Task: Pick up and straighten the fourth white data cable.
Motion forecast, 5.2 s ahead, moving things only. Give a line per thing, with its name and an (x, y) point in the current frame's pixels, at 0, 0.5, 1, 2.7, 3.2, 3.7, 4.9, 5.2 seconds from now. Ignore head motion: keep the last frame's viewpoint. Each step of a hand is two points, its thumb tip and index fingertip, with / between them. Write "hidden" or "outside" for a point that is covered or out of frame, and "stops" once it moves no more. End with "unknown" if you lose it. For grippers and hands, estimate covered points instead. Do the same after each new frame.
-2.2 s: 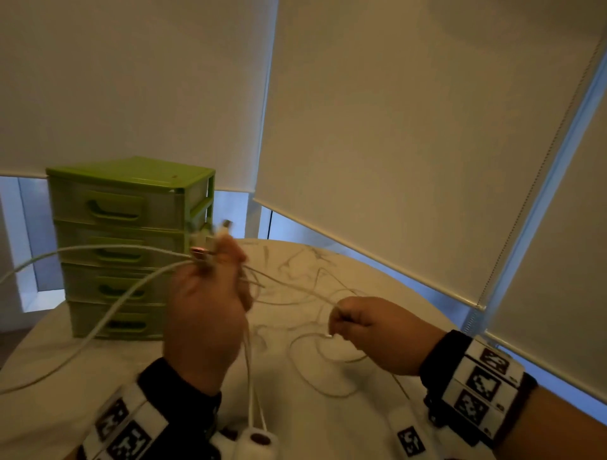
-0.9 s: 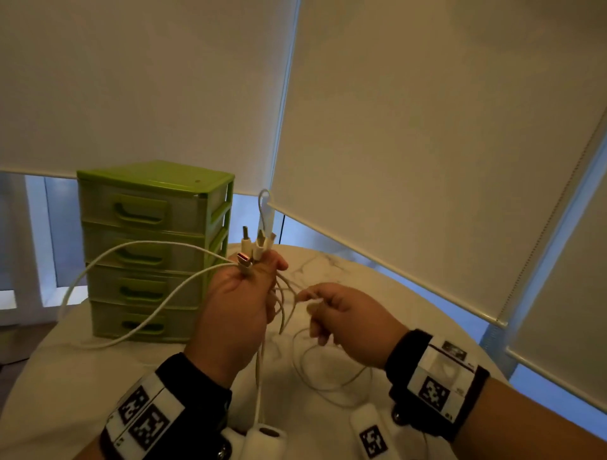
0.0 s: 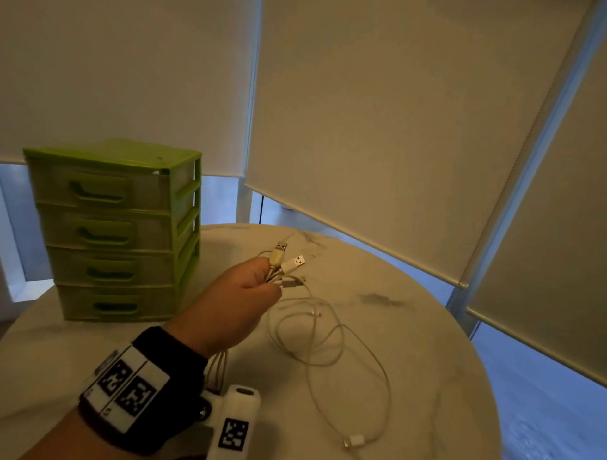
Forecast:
bunch of white data cables: (277, 273) (273, 271) (240, 256) hidden hidden hidden (287, 283) (276, 305)
left hand: (280, 289)/(278, 290) (272, 268)/(285, 273) (254, 239)/(248, 252) unknown

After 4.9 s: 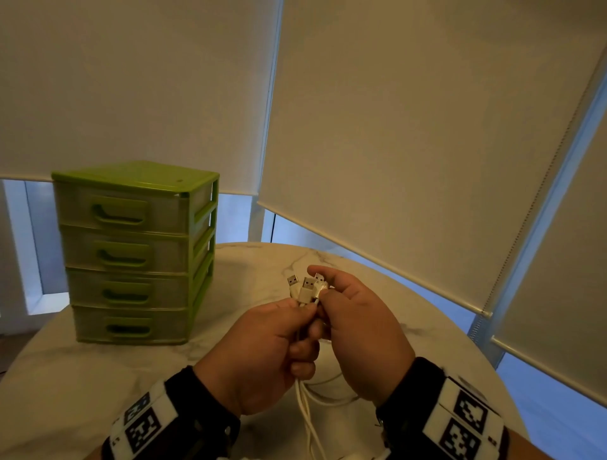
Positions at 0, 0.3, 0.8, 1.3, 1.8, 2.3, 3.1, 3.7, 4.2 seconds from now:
bunch of white data cables: (305, 313) (294, 336) (276, 334) (309, 404) (293, 349) (281, 340) (288, 349) (285, 336) (279, 338)
white data cable: (332, 389) (332, 389) (332, 389) (332, 389) (359, 376) (305, 313) (300, 332) (321, 322) (344, 407)
left hand: (315, 305)/(319, 318) (297, 284)/(300, 309) (236, 254)/(232, 261) (307, 319)/(309, 325) (293, 293)/(304, 302) (278, 288)/(296, 293) (288, 292)/(304, 299) (281, 283)/(297, 286) (215, 247)/(215, 259)
right hand: (321, 294)/(301, 270) (293, 303)/(299, 282) unknown

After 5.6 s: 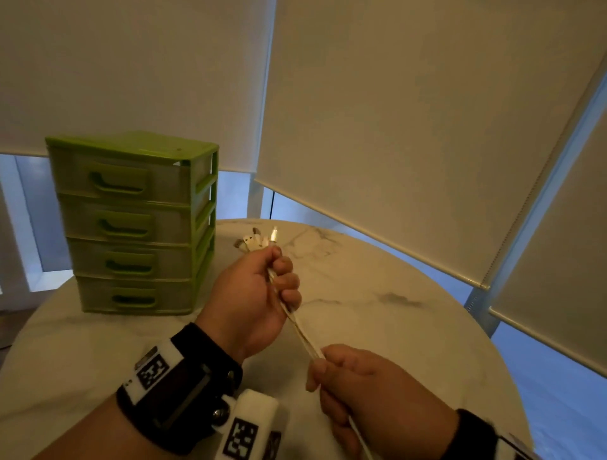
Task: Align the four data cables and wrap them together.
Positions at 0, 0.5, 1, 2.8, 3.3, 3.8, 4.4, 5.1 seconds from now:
bunch of white data cables: hidden hidden hidden hidden hidden (304, 325) (294, 319) (334, 333)

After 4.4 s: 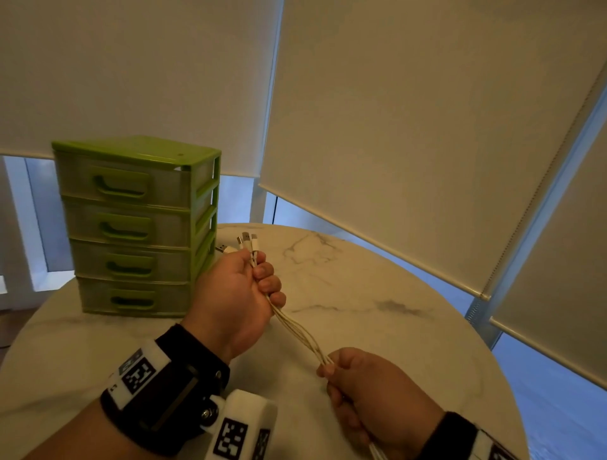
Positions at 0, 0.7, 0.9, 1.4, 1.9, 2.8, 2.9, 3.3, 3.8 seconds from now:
bunch of white data cables: (289, 324) (327, 340) (326, 343) (330, 324) (322, 288) (303, 277) (303, 282) (312, 311) (263, 288)
left hand: (250, 251)/(259, 257) (324, 312)/(331, 324) (337, 314)/(345, 344) (346, 332)/(344, 345) (316, 296)/(316, 307) (302, 265)/(309, 289) (300, 266)/(316, 283) (320, 290)/(339, 299) (257, 249)/(262, 255)
right hand: (323, 368)/(322, 381) (328, 341)/(336, 338) (334, 336)/(345, 334) (330, 317)/(359, 314) (393, 308)/(378, 337) (343, 301)/(332, 326) (334, 307)/(325, 335) (319, 347)/(330, 377) (316, 412)/(295, 397)

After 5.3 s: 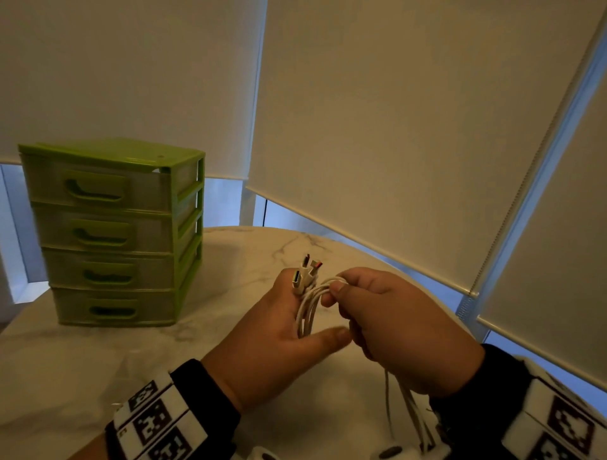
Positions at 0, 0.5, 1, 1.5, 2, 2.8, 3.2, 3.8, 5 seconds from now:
bunch of white data cables: (308, 305) (298, 312) (293, 285) (296, 311) (250, 296) (308, 309) (322, 322) (329, 328) (300, 326)
left hand: (349, 328)/(330, 283) (312, 306)/(313, 315) (288, 265)/(295, 300) (311, 275)/(317, 302) (241, 248)/(247, 267) (313, 285)/(327, 305) (332, 296)/(334, 326) (357, 378)/(355, 320) (314, 284)/(329, 299)
right hand: (333, 277)/(321, 307) (318, 299)/(316, 291) (332, 304)/(322, 292) (312, 307)/(304, 316) (302, 397)/(302, 368) (303, 347)/(303, 340) (318, 348)/(322, 331) (330, 336)/(341, 328) (315, 315)/(296, 293)

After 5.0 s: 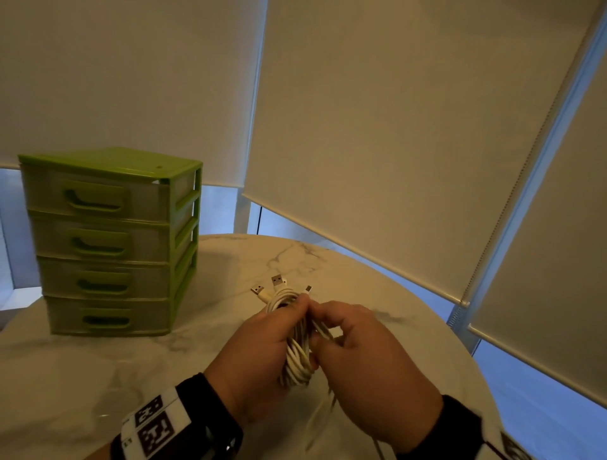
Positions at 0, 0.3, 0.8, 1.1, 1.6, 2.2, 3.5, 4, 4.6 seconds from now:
bunch of white data cables: (296, 337) (287, 327) (264, 312) (236, 293) (232, 279) (311, 325) (281, 314) (234, 290) (275, 304)
left hand: (310, 296)/(324, 310) (288, 277)/(309, 292) (263, 269)/(267, 282) (234, 259)/(237, 269) (247, 269)/(248, 273) (347, 384)/(325, 325) (290, 296)/(312, 281) (238, 261)/(244, 272) (310, 323)/(288, 290)
right hand: (310, 326)/(292, 305) (292, 368)/(291, 289) (256, 430)/(235, 389) (313, 377)/(297, 370) (309, 378)/(302, 394) (322, 327)/(323, 364) (299, 297)/(306, 314) (254, 346)/(243, 289) (289, 355)/(281, 340)

